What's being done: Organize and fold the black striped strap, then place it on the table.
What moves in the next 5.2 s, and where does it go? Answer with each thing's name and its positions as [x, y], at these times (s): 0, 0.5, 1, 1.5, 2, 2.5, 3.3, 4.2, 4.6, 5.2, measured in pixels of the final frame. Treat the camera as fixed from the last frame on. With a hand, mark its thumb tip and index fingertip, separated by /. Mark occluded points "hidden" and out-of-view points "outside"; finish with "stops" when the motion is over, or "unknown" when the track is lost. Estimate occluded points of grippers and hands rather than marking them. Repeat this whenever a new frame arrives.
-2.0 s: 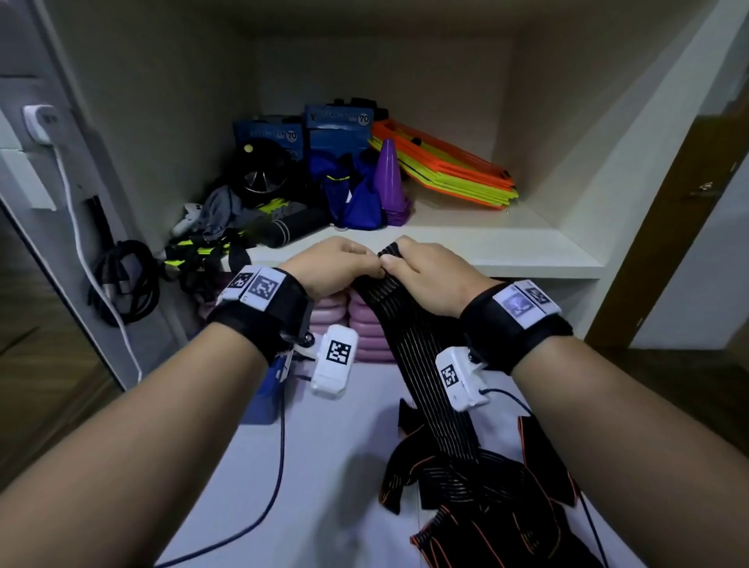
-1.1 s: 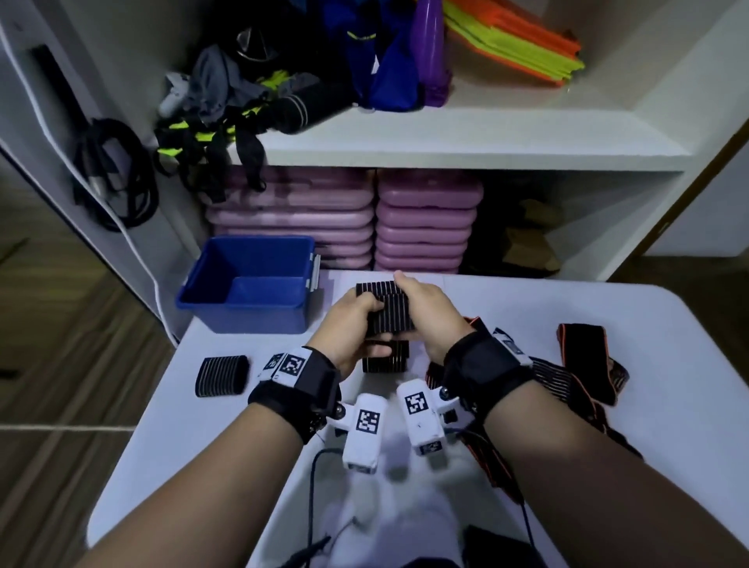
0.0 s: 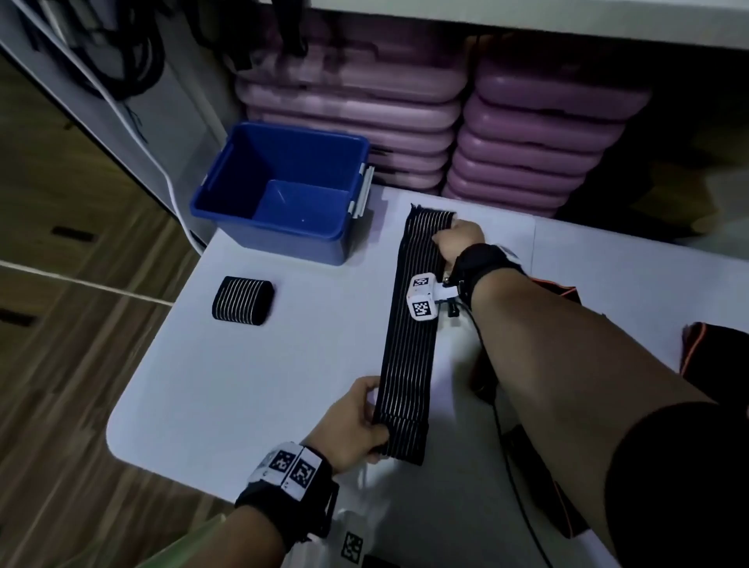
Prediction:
left hand: [382, 434]/[387, 386] [395, 274]/[385, 256] [407, 253]/[407, 235] [380, 398]/[389, 371] [371, 467]/[388, 416] [374, 436]/[384, 428] [382, 414]/[393, 397] [378, 417]/[370, 430] [377, 405]/[378, 388] [383, 414]/[389, 375]
right hand: [437, 240]/[436, 243] [452, 254]/[452, 263] [442, 250]/[438, 257] [428, 370]/[424, 355] [412, 471]/[406, 424] [430, 448]/[422, 446] [428, 419]/[429, 408] [425, 426]/[431, 428] [431, 413]/[425, 397] [432, 417]/[422, 396]

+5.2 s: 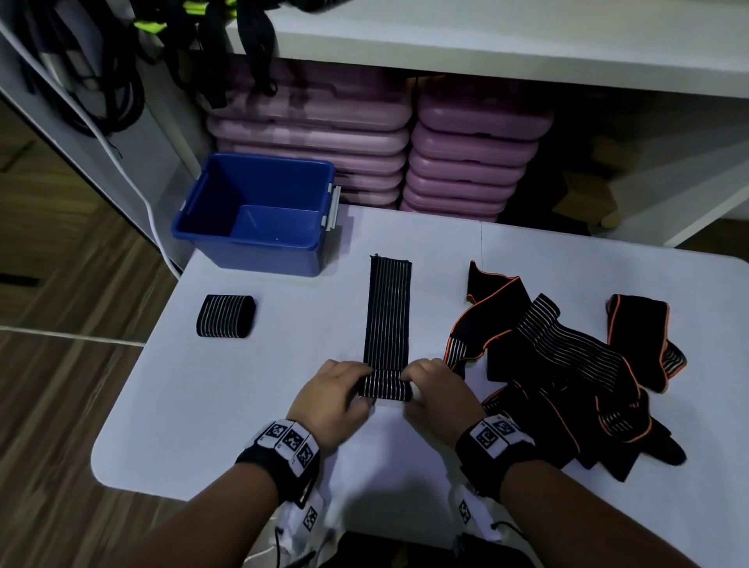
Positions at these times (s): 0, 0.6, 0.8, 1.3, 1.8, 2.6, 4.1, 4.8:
black striped strap: [387, 331] [383, 344] [383, 344] [386, 349] [393, 361] [392, 368] [272, 325] [276, 325]
black striped strap: [576, 351] [576, 351] [576, 351] [576, 351] [576, 351] [576, 351] [576, 351] [551, 344]
tangled black straps with orange edges: [594, 390] [594, 390] [594, 390] [594, 390] [594, 390] [594, 390] [594, 390] [575, 392]
left hand: [369, 400]/[371, 366] [360, 387]/[367, 383] [360, 380]/[361, 389] [369, 397]/[370, 361] [374, 372]/[362, 378] [379, 370]/[368, 372] [240, 336]/[237, 310] [546, 395]/[546, 385]
right hand: [413, 397]/[402, 381] [401, 383]/[423, 403] [401, 379]/[418, 400] [412, 399]/[396, 378] [403, 380]/[425, 378] [405, 375]/[419, 386] [300, 331]/[321, 341] [601, 414]/[618, 408]

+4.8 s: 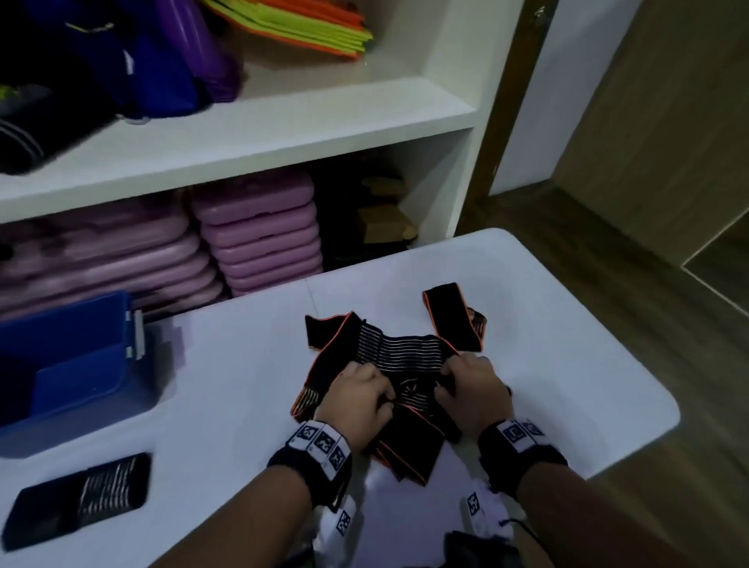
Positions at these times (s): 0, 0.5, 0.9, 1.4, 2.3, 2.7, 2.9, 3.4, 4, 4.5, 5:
black striped strap: [400, 354] [432, 407] [433, 410] [387, 363] [412, 378] [400, 381] [404, 408] [415, 424] [431, 336] [388, 304] [276, 316]
tangled black straps with orange edges: [421, 386] [464, 345] [477, 335] [530, 283] stops
left hand: [390, 406]/[391, 396] [431, 371]/[428, 346] [412, 338]/[404, 339] [409, 296]/[409, 318] [430, 351]/[428, 355] [412, 356]/[416, 352] [396, 373]/[400, 372] [401, 405]/[407, 396] [438, 311]/[434, 294] [352, 260]/[360, 252] [143, 242]/[192, 231]
right hand: [440, 395]/[448, 384] [487, 400]/[473, 383] [480, 333]/[479, 320] [427, 385]/[413, 338] [435, 337]/[422, 337] [429, 347]/[423, 341] [459, 372]/[454, 372] [477, 409]/[477, 397] [457, 289]/[455, 272] [444, 209]/[427, 223] [239, 227]/[241, 255]

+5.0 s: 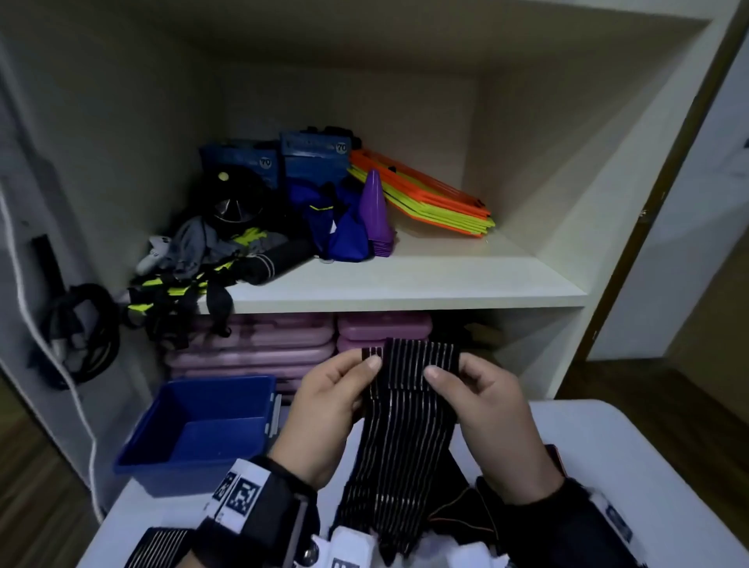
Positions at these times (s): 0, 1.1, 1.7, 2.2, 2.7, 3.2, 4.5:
black striped strap: [404, 433] [434, 461] [427, 458] [423, 474] [399, 479] [369, 488] [336, 561]
left hand: [373, 361]/[397, 359] [372, 367]/[416, 368] [387, 367]/[405, 369] [396, 453]/[394, 450] [392, 465]/[394, 447] [364, 495]/[365, 488] [312, 478]/[303, 477]
right hand: [433, 366]/[427, 384] [453, 373]/[457, 391] [432, 388]/[428, 387] [397, 416]/[394, 423] [406, 427]/[384, 459] [371, 430]/[348, 454] [352, 463]/[356, 457]

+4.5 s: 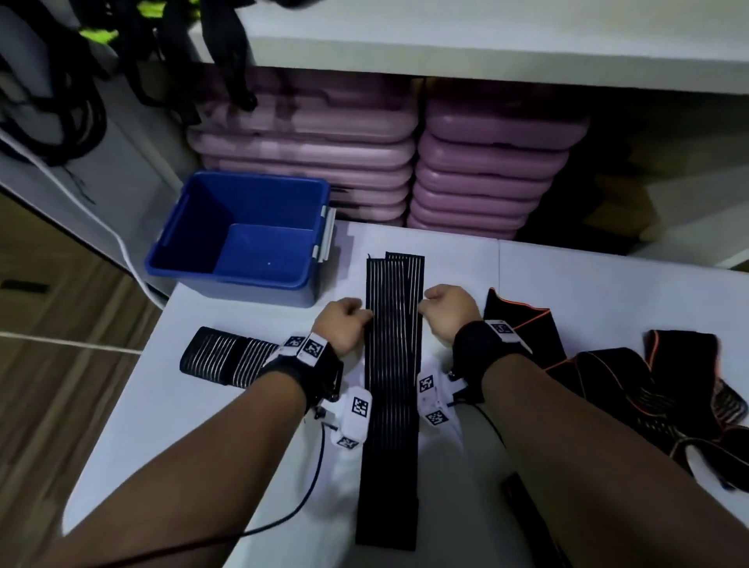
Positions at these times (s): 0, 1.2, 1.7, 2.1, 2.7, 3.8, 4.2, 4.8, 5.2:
black striped strap: [391, 392] [396, 394] [394, 395] [396, 389] [396, 388] [395, 387] [399, 403] [398, 401] [396, 409]
left hand: [371, 312]/[362, 306] [367, 349]/[374, 347] [362, 554]/[376, 494] [368, 528]/[381, 490] [367, 482]/[371, 493] [385, 504]/[388, 457] [369, 491]/[376, 483] [377, 468]/[367, 444] [375, 502]/[380, 456]
right hand: [421, 304]/[426, 296] [434, 348]/[425, 351] [407, 552]/[400, 498] [420, 523]/[403, 494] [422, 482]/[427, 497] [420, 511]/[404, 466] [424, 496]/[424, 490] [427, 471]/[428, 441] [428, 496]/[406, 462]

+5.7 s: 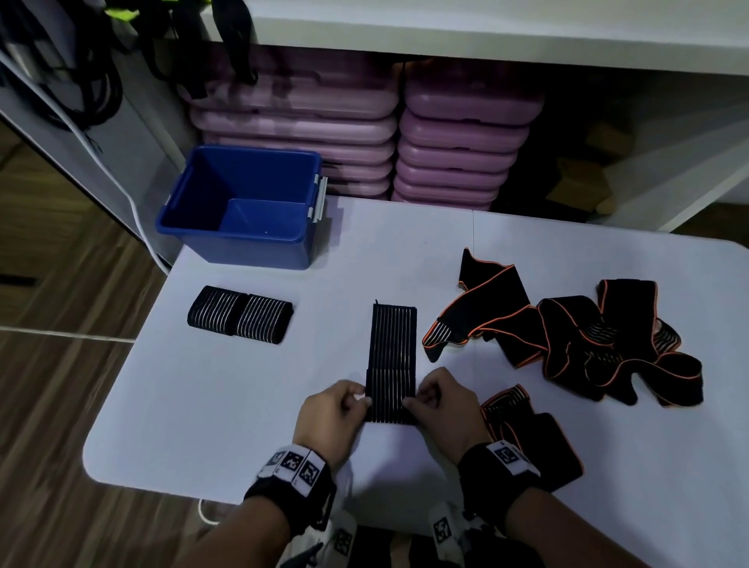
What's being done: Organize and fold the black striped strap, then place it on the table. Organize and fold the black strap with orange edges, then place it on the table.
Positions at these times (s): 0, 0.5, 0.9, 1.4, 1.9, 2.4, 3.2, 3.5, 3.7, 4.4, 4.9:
black striped strap: [392, 365] [392, 361] [395, 392] [397, 385] [398, 380] [389, 368] [311, 327] stops
black strap with orange edges: [535, 432] [535, 432] [535, 432] [535, 432] [535, 432] [535, 432] [535, 432] [535, 432] [535, 432] [520, 453] [522, 422]
left hand: [367, 398]/[365, 396] [369, 415]/[376, 370] [373, 440]/[378, 404] [374, 393]/[367, 403] [375, 405]/[383, 369] [375, 368]/[369, 369] [244, 342]/[244, 315] [250, 341]/[250, 316] [327, 353]/[334, 347] [508, 414]/[511, 410] [504, 400]/[513, 359]
right hand: [408, 401]/[423, 397] [422, 424]/[403, 377] [416, 430]/[411, 409] [409, 396]/[428, 415] [416, 408]/[403, 376] [398, 369]/[407, 388] [313, 325]/[331, 321] [323, 327]/[340, 323] [385, 357]/[396, 368] [533, 433]/[536, 413] [608, 347]/[613, 329]

